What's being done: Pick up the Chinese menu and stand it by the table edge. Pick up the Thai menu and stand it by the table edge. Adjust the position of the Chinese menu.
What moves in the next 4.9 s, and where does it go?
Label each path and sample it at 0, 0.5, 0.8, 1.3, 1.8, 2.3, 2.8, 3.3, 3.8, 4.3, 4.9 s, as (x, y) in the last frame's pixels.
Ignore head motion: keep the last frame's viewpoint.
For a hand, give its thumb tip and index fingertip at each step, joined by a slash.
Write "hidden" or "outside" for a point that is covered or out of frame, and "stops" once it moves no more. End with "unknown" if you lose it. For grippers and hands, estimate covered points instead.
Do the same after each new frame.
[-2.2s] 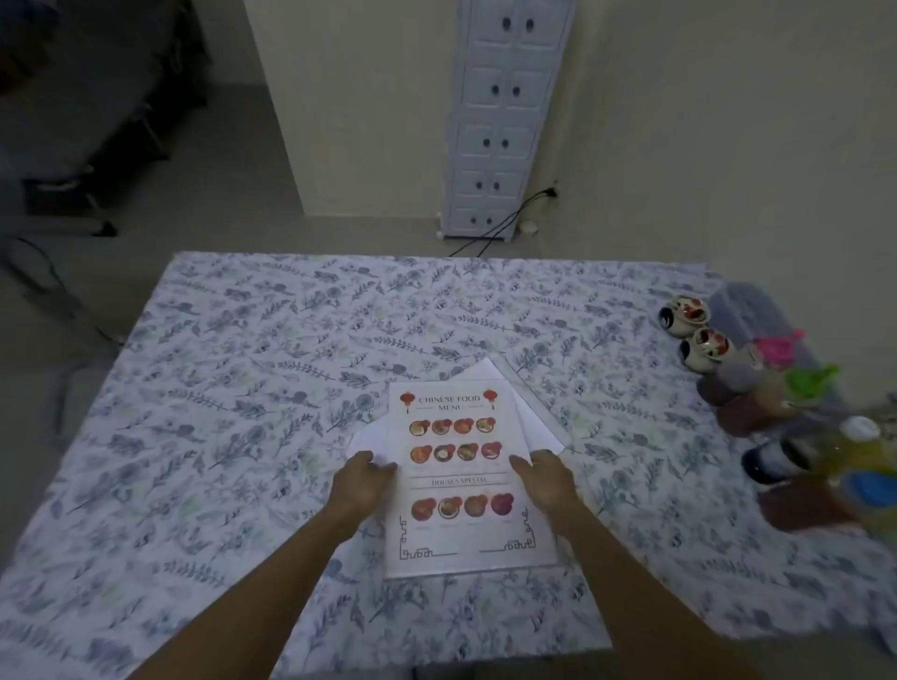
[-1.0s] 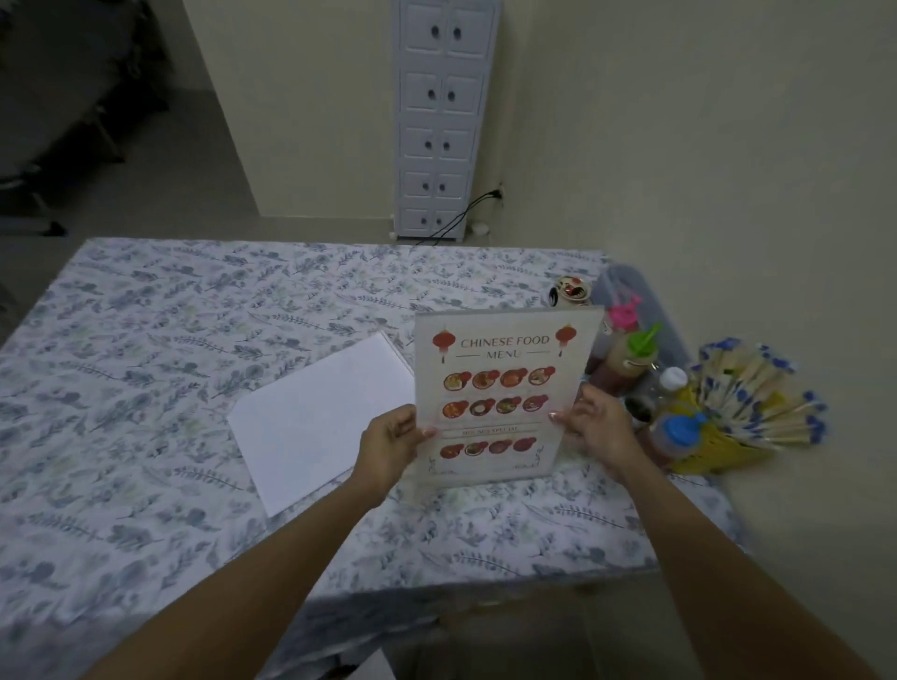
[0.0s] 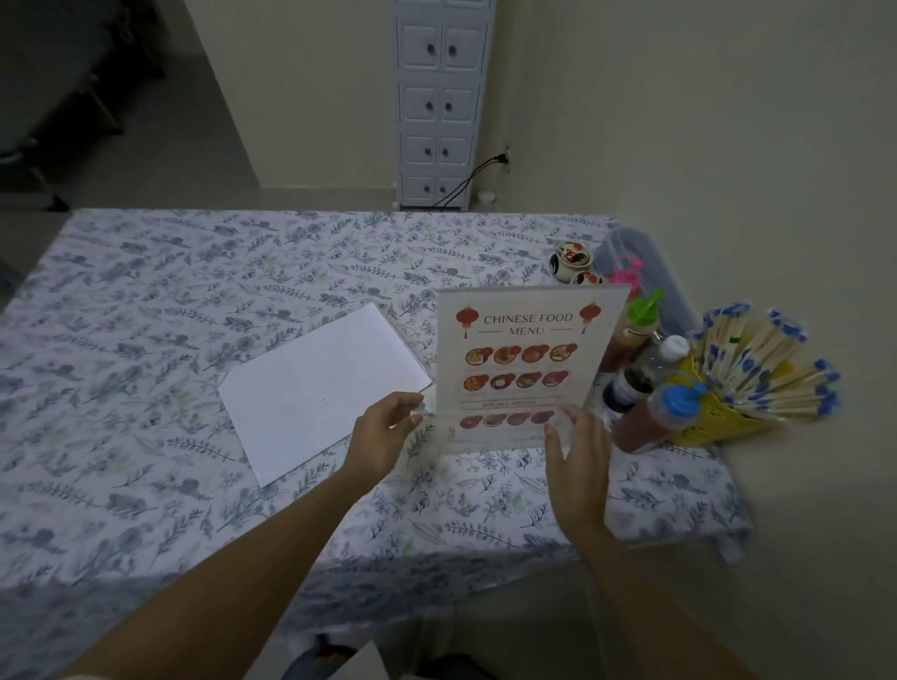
Thai food menu stand: (322, 390) (322, 390) (320, 385) (315, 391) (290, 391) (241, 310) (204, 361) (198, 363) (191, 355) stops
left hand: (418, 413)/(421, 401) (273, 391)/(282, 375) (254, 369)/(257, 344) (271, 358)/(268, 346) (235, 354)/(251, 342) (162, 336)/(164, 335) (122, 393)/(123, 395) (112, 395)/(104, 388) (304, 407)/(314, 393) (447, 377)/(450, 364) (442, 371)/(446, 374)
right hand: (552, 428)/(561, 409) (351, 433)/(364, 405) (324, 425)/(375, 412) (320, 422)/(364, 409) (352, 412)/(356, 380) (308, 329)/(293, 326) (274, 368)/(263, 365) (282, 372)/(285, 382) (427, 404)/(425, 412) (600, 376)/(601, 374) (560, 365)/(559, 355)

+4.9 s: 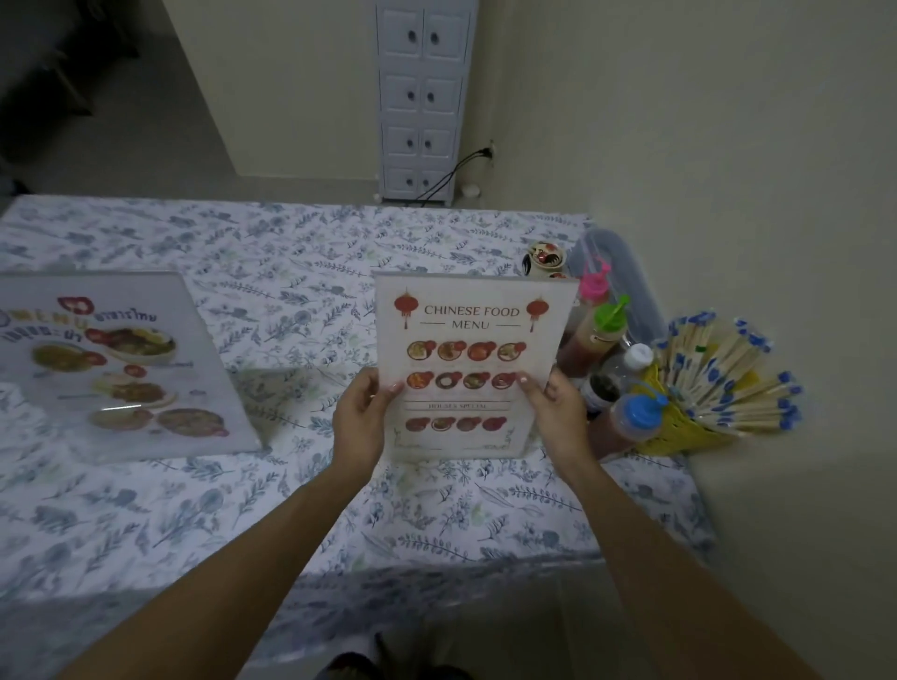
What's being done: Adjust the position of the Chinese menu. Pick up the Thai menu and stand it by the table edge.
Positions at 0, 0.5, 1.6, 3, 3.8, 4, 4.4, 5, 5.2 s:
Chinese food menu stand: (465, 367) (453, 235) (541, 172) stops
left hand: (394, 380)/(397, 383) (387, 237)/(391, 236) (500, 175)/(502, 173) (501, 181)/(487, 180) (472, 239)/(441, 204) (423, 276)/(394, 229) (299, 382)/(275, 317) (45, 426)/(19, 390) (23, 388)/outside
right hand: (518, 375)/(518, 364) (508, 236)/(505, 240) (576, 174)/(575, 175) (574, 185)/(593, 186) (529, 238)/(568, 212) (497, 275)/(549, 240) (371, 373)/(436, 314) (172, 415)/(225, 364) (187, 376)/(233, 350)

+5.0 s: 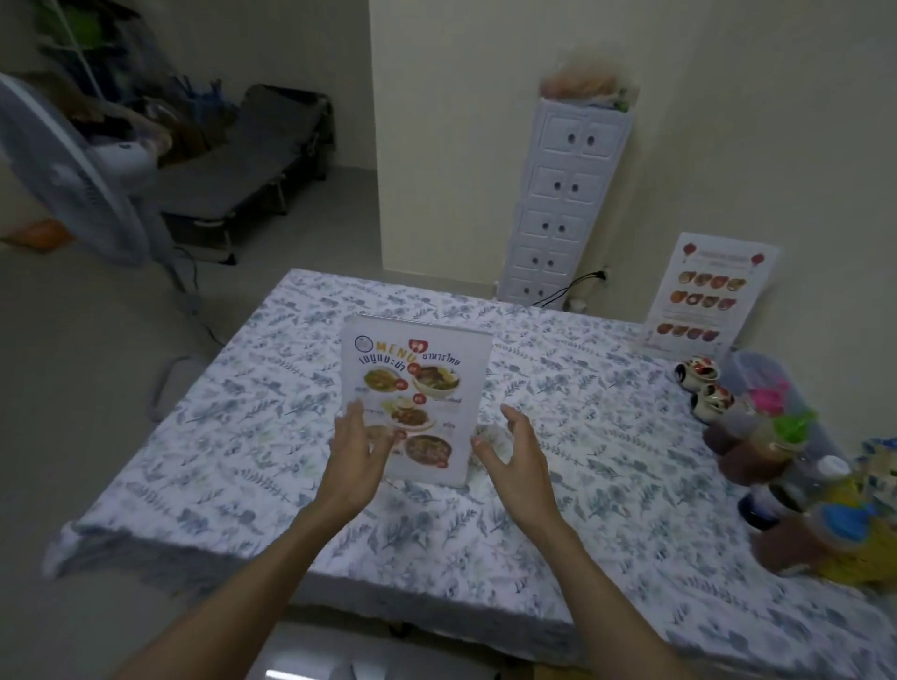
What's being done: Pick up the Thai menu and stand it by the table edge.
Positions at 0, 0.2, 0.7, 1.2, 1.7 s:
Thai food menu stand: (412, 401) (412, 401) (411, 396) (365, 331) (308, 236)
left hand: (391, 423)/(361, 397) (364, 396)/(332, 379) (361, 398)/(363, 391) (314, 331)/(316, 330) (267, 240)/(267, 237)
right hand: (475, 432)/(500, 404) (467, 408)/(488, 396) (455, 413)/(458, 405) (405, 338)/(406, 334) (341, 246)/(346, 248)

